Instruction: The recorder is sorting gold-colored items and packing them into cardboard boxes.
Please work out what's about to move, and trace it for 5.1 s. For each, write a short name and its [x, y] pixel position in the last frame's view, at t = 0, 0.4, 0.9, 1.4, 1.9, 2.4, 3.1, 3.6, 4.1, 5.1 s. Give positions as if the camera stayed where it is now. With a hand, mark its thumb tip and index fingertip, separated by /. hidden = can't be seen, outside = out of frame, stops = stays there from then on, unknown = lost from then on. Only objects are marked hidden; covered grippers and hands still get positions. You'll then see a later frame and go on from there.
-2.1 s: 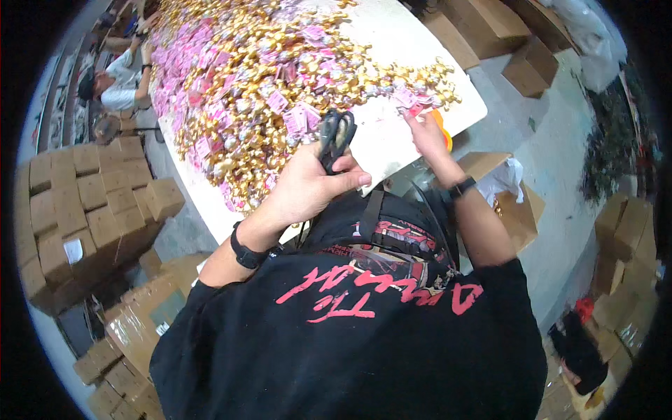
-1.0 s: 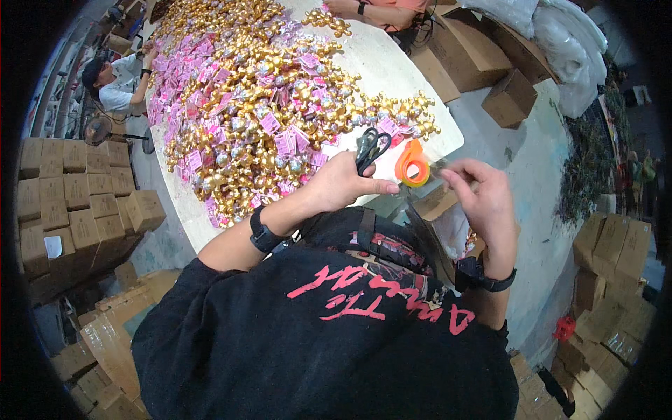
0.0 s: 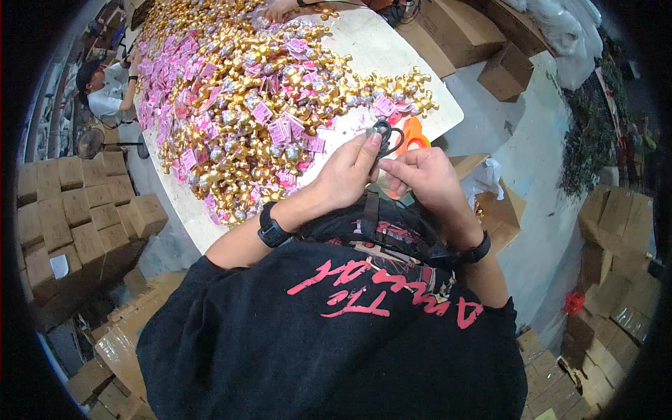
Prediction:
coiled black cable: [384, 139] [357, 115] [294, 53] [328, 74] [375, 93] [383, 88] [429, 64] [420, 64] [393, 50] [376, 96]
strip of clear tape: [378, 157] [346, 135] [241, 114] [279, 83] [313, 92] [382, 62] outside [425, 10] [410, 2] [295, 130]
left hand: [375, 134]/[381, 162] [352, 106]/[355, 134] [311, 41]/[271, 60] [350, 62]/[303, 85] [399, 89]/[339, 98] [400, 101]/[346, 81] [427, 63]/[438, 2] [436, 59]/[408, 53] [392, 41]/[409, 42] [345, 88]/[393, 80]
right hand: [383, 162]/[389, 179] [350, 155]/[336, 175] [218, 158]/[188, 201] [344, 182]/[344, 208] [287, 130]/[290, 96] [332, 31]/[334, 7] outside outside [482, 42]/[467, 16] [414, 85]/[346, 80]

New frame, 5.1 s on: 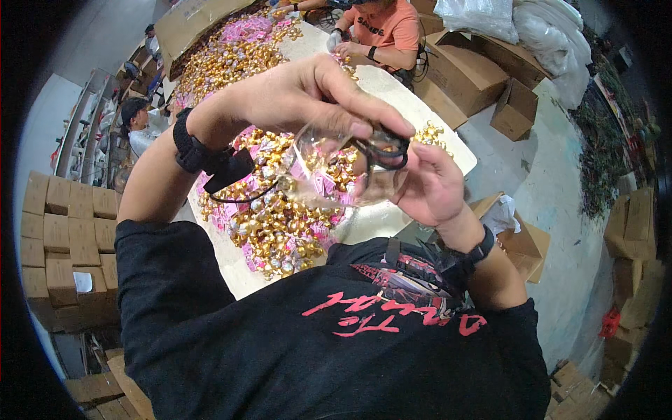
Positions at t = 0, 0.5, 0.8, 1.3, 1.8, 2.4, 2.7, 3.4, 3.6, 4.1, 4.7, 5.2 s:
coiled black cable: [382, 145] [381, 119] [382, 118] [360, 130] [374, 150] [344, 120] [354, 121] [354, 114] [347, 119] [374, 130] [391, 146] [387, 114]
strip of clear tape: [331, 173] [357, 158] [343, 164] [332, 187] [338, 182] [320, 171] [326, 168] [341, 110] [338, 114] [372, 128] [389, 142] [388, 87]
left hand: [362, 140]/[393, 133] [372, 118]/[394, 113] [372, 119]/[395, 113] [326, 132]/[374, 122] [356, 168]/[375, 135] [329, 139]/[345, 114] [338, 141]/[352, 116] [335, 145]/[343, 114] [319, 130]/[340, 106] [342, 130]/[383, 118] [372, 157]/[382, 130] [384, 104]/[380, 88]
right hand: [414, 136]/[366, 137] [346, 224]/[355, 212] [323, 218]/[311, 217] [319, 257]/[310, 257] [316, 212]/[307, 210] [334, 209]/[306, 208] [339, 226]/[317, 216] [345, 223]/[332, 231] [357, 213]/[344, 213] [389, 102]/[338, 128] [391, 83]/[398, 97] [386, 83]/[396, 78]

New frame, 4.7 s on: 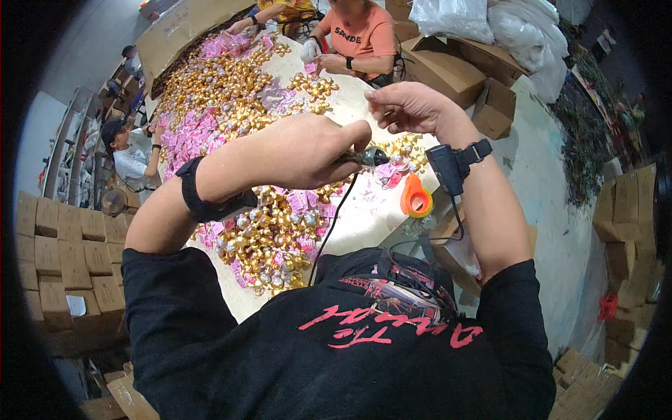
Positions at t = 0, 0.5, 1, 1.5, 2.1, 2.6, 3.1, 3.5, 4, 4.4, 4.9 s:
coiled black cable: [369, 157] [363, 127] [348, 125] [353, 124] [350, 143] [342, 190] [354, 208] [308, 179] [307, 207] [303, 188] [375, 164]
strip of clear tape: [366, 153] [363, 100] [344, 124] [348, 122] [348, 138] [344, 188] [351, 207] [335, 209] [307, 212] [302, 196] [378, 185]
left hand: [351, 170]/[359, 142] [360, 117]/[355, 101] [331, 119]/[344, 127] [340, 124]/[348, 122] [342, 129]/[343, 139] [339, 201]/[348, 188] [346, 222]/[351, 187] [301, 193]/[316, 160] [333, 91]/[331, 66] [314, 96]/[316, 68] [213, 81]/[223, 51]
right hand: [366, 95]/[374, 108] [361, 96]/[371, 90] [335, 158]/[344, 132] [315, 197]/[341, 140] [340, 195]/[345, 167] [354, 196]/[358, 180] [353, 201]/[352, 195] [402, 187]/[396, 184] [480, 162]/[471, 161] [333, 182]/[341, 153] [367, 185]/[353, 169]

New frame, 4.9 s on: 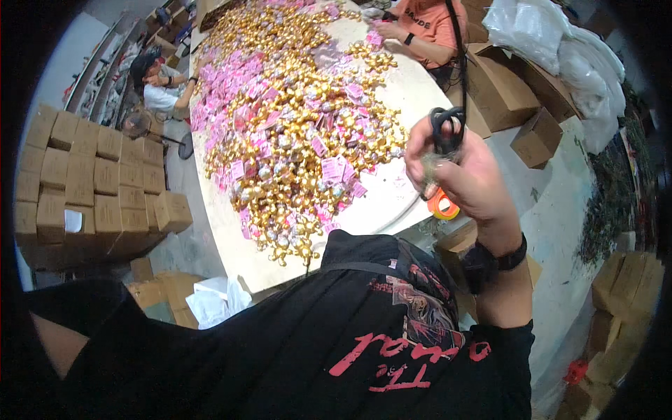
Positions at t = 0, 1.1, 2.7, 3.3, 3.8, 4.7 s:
coiled black cable: [441, 147] [342, 246] [378, 179] [356, 175] [324, 225] [333, 236]
strip of clear tape: [437, 170] [352, 256] [384, 185] [377, 171] hidden hidden
left hand: outside [333, 265]/[335, 258] [335, 272]/[332, 268] [335, 270]/[322, 266] [345, 243]/[347, 238] [345, 232]/[343, 237]
right hand: [428, 166]/[413, 145] [358, 266]/[355, 241] [389, 176]/[378, 172] [377, 178]/[369, 169] [342, 246]/[340, 212] [362, 250]/[354, 244]

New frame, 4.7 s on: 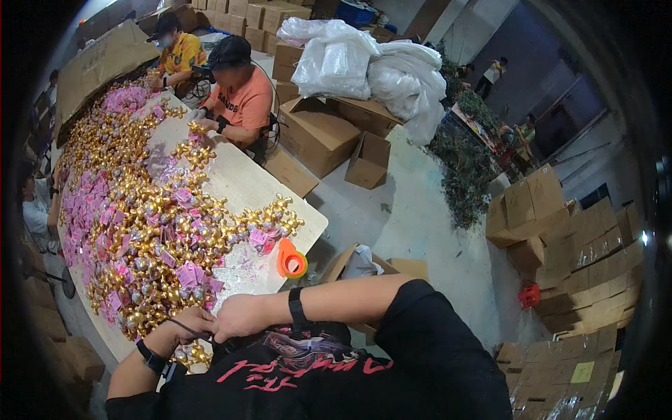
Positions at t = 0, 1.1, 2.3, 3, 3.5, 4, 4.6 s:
coiled black cable: [213, 336] hidden hidden hidden [232, 327] [232, 327] hidden
white packing sheet: [360, 264] [360, 264] [360, 264] [360, 264] [360, 264] [360, 264] [372, 286]
left hand: [219, 329]/[220, 334] [194, 379]/[202, 363] outside [298, 298]/[305, 259] [184, 259]/[169, 249] [188, 250]/[166, 233] [217, 250]/[211, 235]
right hand: [235, 338]/[226, 336] [247, 323]/[255, 315] [466, 72]/[473, 81] [488, 261]/[495, 254] [381, 322]/[381, 323] [365, 310]/[371, 311] [371, 316]/[375, 312]

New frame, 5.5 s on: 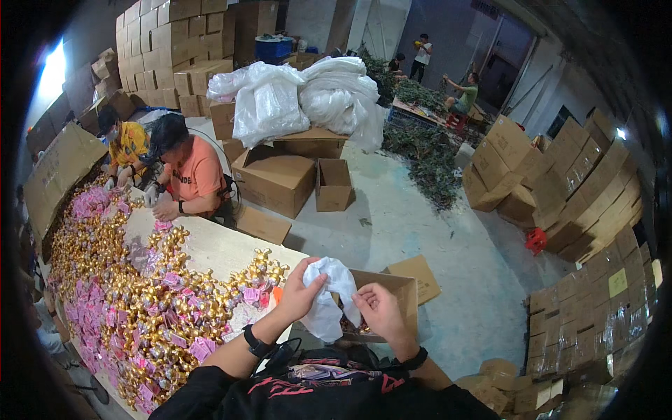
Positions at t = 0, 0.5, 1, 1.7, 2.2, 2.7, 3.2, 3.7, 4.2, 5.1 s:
white packing sheet: [330, 296] [344, 288] [351, 278] [350, 267] [333, 282] [379, 281] [387, 295] [401, 292] [386, 293] [378, 294]
left hand: [324, 276]/[322, 264] [322, 279]/[323, 267] [348, 263]/[352, 257] [308, 212]/[313, 219] [389, 279]/[391, 254] [302, 265]/[318, 253] [335, 277]/[329, 254] [347, 272]/[346, 271] [337, 279]/[337, 277] [364, 316]/[371, 296]
right hand: [353, 299]/[359, 291] [389, 271]/[388, 259] [397, 255]/[393, 249] [411, 242]/[398, 236] [378, 270]/[387, 234] [462, 251]/[466, 241] [463, 274]/[465, 263] [465, 280]/[468, 274] [426, 287]/[440, 279] [362, 310]/[386, 299]

